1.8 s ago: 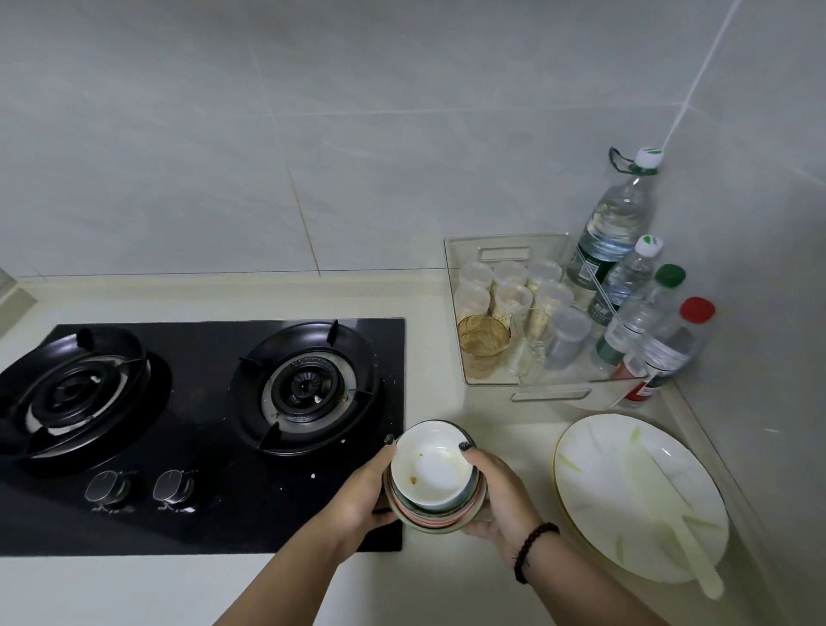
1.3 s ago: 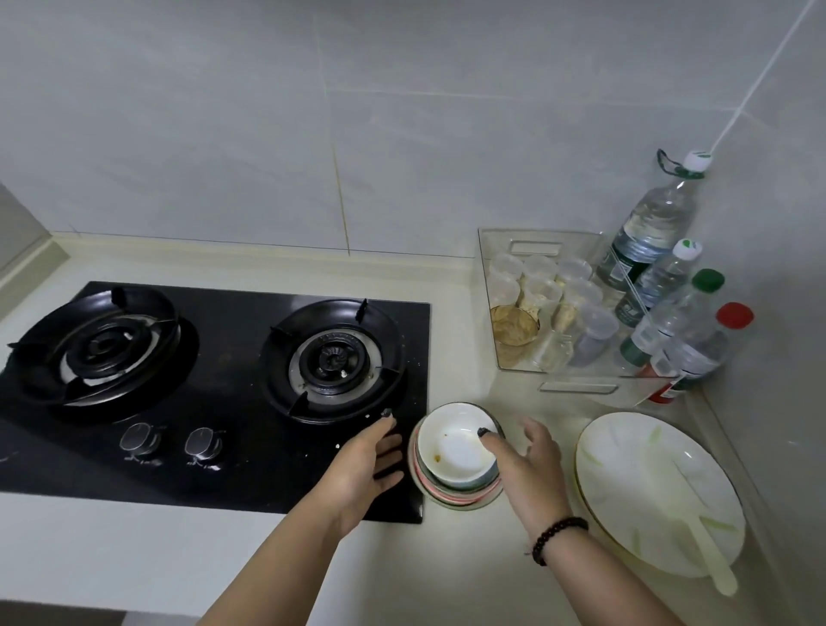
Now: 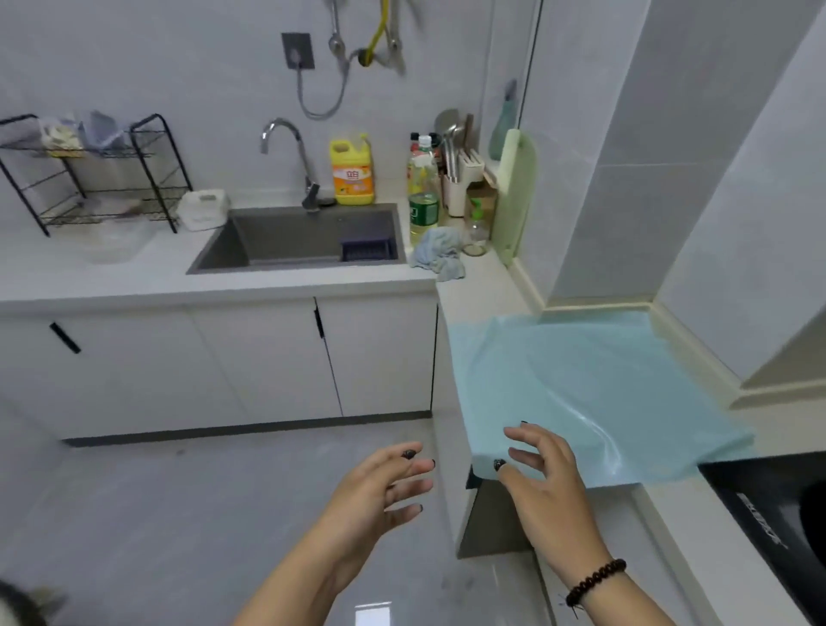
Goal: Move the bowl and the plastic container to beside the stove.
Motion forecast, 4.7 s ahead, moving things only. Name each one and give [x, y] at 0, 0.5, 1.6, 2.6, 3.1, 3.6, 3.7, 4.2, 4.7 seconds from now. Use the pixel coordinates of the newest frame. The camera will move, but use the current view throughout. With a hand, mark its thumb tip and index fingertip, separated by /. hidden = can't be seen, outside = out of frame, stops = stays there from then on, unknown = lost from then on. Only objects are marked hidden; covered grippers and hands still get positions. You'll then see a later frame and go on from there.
clear plastic container with a bag inside: [119, 240] [119, 240] [119, 240] [119, 240] [113, 239] [111, 237] [118, 235] [177, 245] [231, 288]
left hand: [407, 456]/[420, 448] [284, 343]/[294, 337] [62, 259]/[76, 258] [54, 225]/[62, 225] [83, 220]/[92, 231] [85, 217]/[99, 233] [96, 214]/[110, 229] [154, 226]/[165, 237] [214, 262]/[221, 275]
right hand: [500, 464]/[501, 431] [360, 325]/[354, 308] [116, 243]/[109, 235] [112, 230]/[127, 230] [119, 241]/[132, 242] [118, 239]/[111, 227] [126, 238]/[117, 223] [166, 250]/[167, 230] [205, 291]/[221, 287]

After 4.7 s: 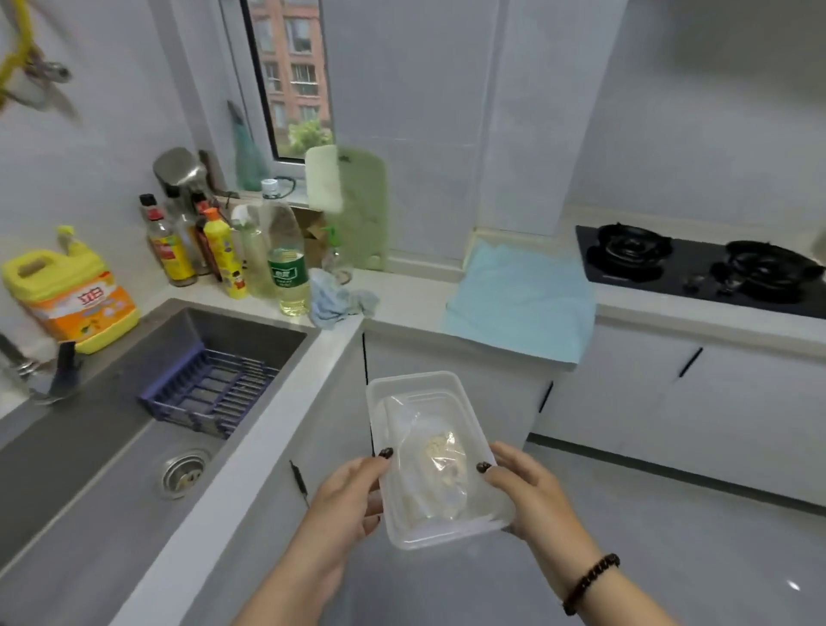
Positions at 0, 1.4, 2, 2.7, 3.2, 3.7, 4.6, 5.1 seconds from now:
clear plastic container with a bag inside: [436, 458] [754, 342] outside outside outside outside outside outside
left hand: [390, 461]/[401, 468] [716, 332]/[719, 344] outside outside outside outside outside outside
right hand: [479, 472]/[476, 447] [797, 371]/[786, 370] outside outside outside outside outside outside

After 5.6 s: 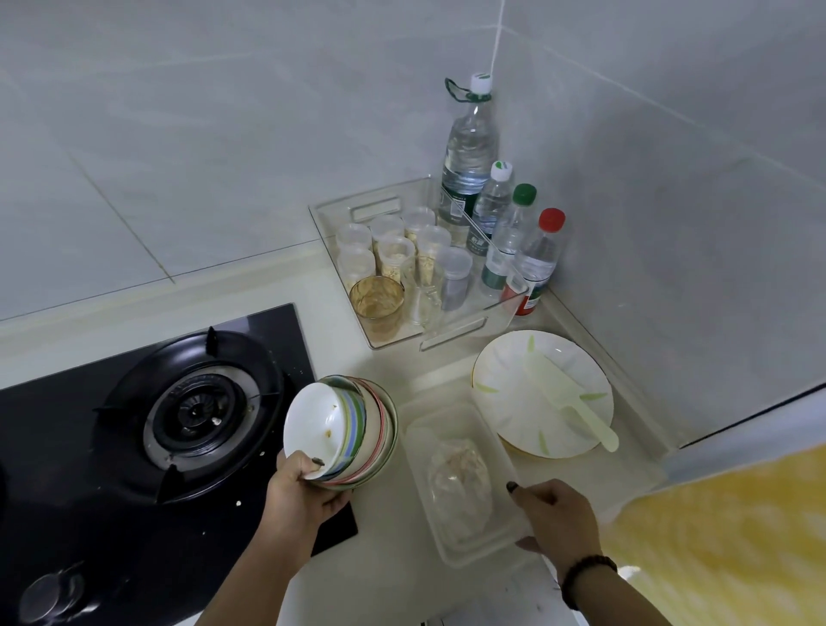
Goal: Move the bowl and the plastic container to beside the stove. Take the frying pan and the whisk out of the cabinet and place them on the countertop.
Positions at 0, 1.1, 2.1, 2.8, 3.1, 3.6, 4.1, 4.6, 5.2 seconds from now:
stack of small colorful bowls: [339, 432] [459, 392] [536, 374] [550, 369] [548, 369] [559, 367] [562, 366] stops
clear plastic container with a bag inside: [462, 478] [441, 426] stops
pale green plastic knife: [568, 398] [574, 384] [634, 311] [638, 302] [642, 298] [654, 312] [634, 340] [647, 357] outside
left hand: [318, 469]/[325, 435] [452, 441]/[440, 409] [531, 411]/[513, 394] [537, 395]/[521, 366] [534, 395]/[518, 365] [541, 391]/[525, 367] [535, 377]/[524, 369] [509, 379]/[504, 378] [498, 335]/[497, 317]
right hand: [507, 491]/[521, 509] [583, 406]/[591, 403] [630, 366]/[625, 371] [627, 353]/[623, 354] [630, 350]/[621, 355] [641, 375]/[639, 373] [623, 384]/[623, 393] [612, 419]/[614, 406] [621, 297]/[614, 286]

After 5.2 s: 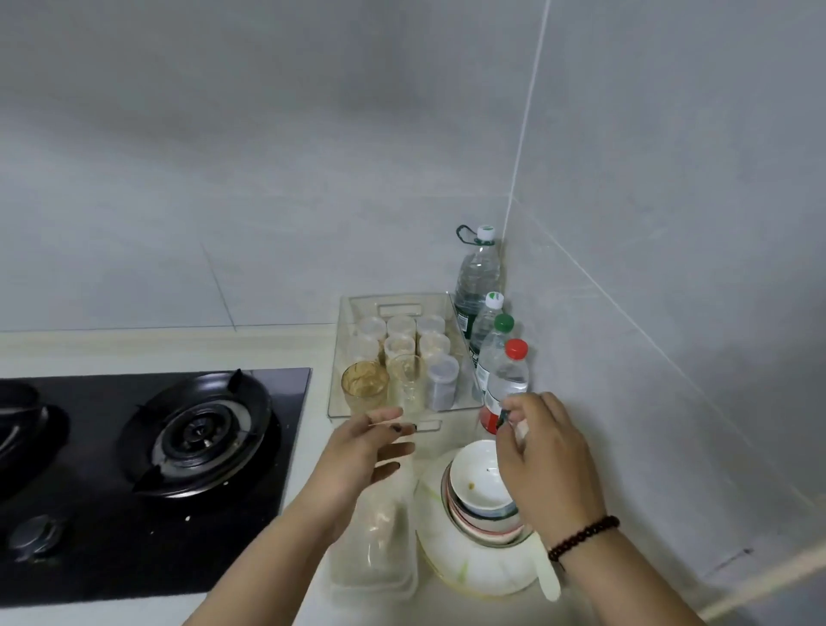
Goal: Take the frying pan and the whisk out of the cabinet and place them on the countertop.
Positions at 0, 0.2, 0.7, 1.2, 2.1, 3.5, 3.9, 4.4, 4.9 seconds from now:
left hand: [395, 428]/[404, 414] [364, 348]/[377, 327] outside unknown
right hand: [506, 425]/[500, 414] [473, 338]/[469, 327] outside unknown

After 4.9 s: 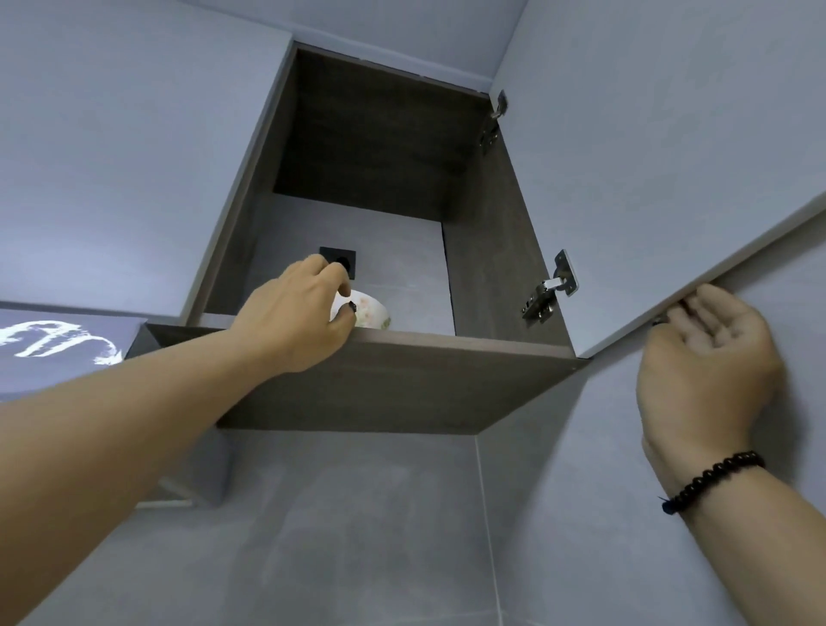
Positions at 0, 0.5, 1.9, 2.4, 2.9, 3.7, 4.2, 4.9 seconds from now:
white bowl with leaf pattern: [359, 312] [359, 312] [309, 260] [311, 261] [312, 261] [342, 224] [284, 312] hidden
wire whisk with wooden handle: hidden hidden hidden hidden hidden [481, 205] [409, 288] hidden
left hand: [356, 298]/[351, 281] [311, 275]/[301, 262] [348, 275]/[275, 223] [345, 276]/[276, 224] [347, 278]/[277, 220] [376, 253]/[300, 168] [333, 384]/[204, 209] unknown
right hand: [672, 326]/[701, 281] [396, 275]/[399, 275] [342, 228]/[353, 243] [415, 339]/[422, 342] [437, 314]/[438, 320] [495, 232]/[495, 265] [407, 329]/[391, 340] unknown

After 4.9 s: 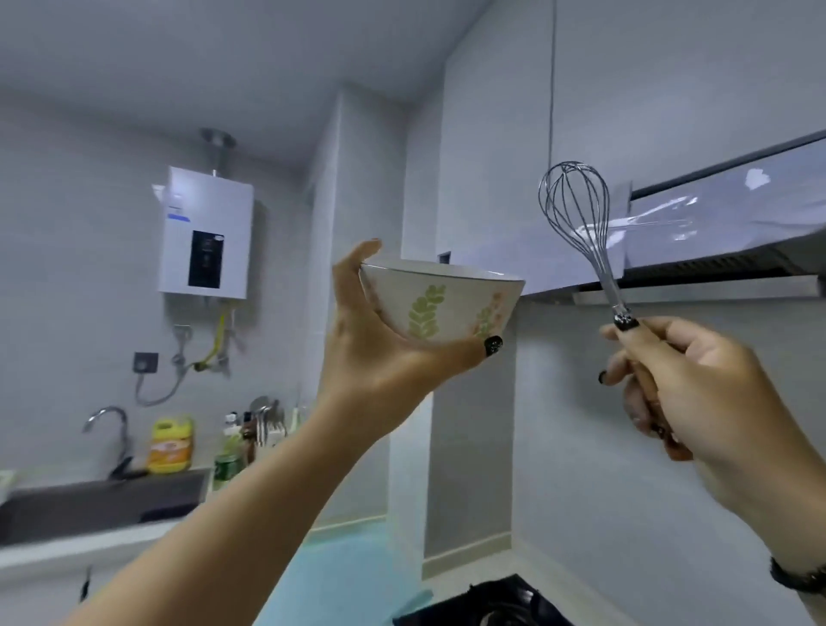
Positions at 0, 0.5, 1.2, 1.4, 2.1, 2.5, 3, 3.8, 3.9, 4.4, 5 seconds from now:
white bowl with leaf pattern: [439, 311] [86, 398] [9, 448] [3, 448] outside outside outside outside outside outside outside
wire whisk with wooden handle: [614, 302] [243, 389] [113, 428] [95, 431] outside outside outside outside outside outside outside
left hand: [493, 350]/[388, 242] [118, 448]/[46, 340] [43, 482]/outside [38, 475]/outside outside outside outside outside outside outside outside
right hand: [624, 315]/[601, 333] [245, 400]/[231, 410] [110, 437]/[98, 447] [91, 439]/[77, 445] outside outside outside outside outside outside outside

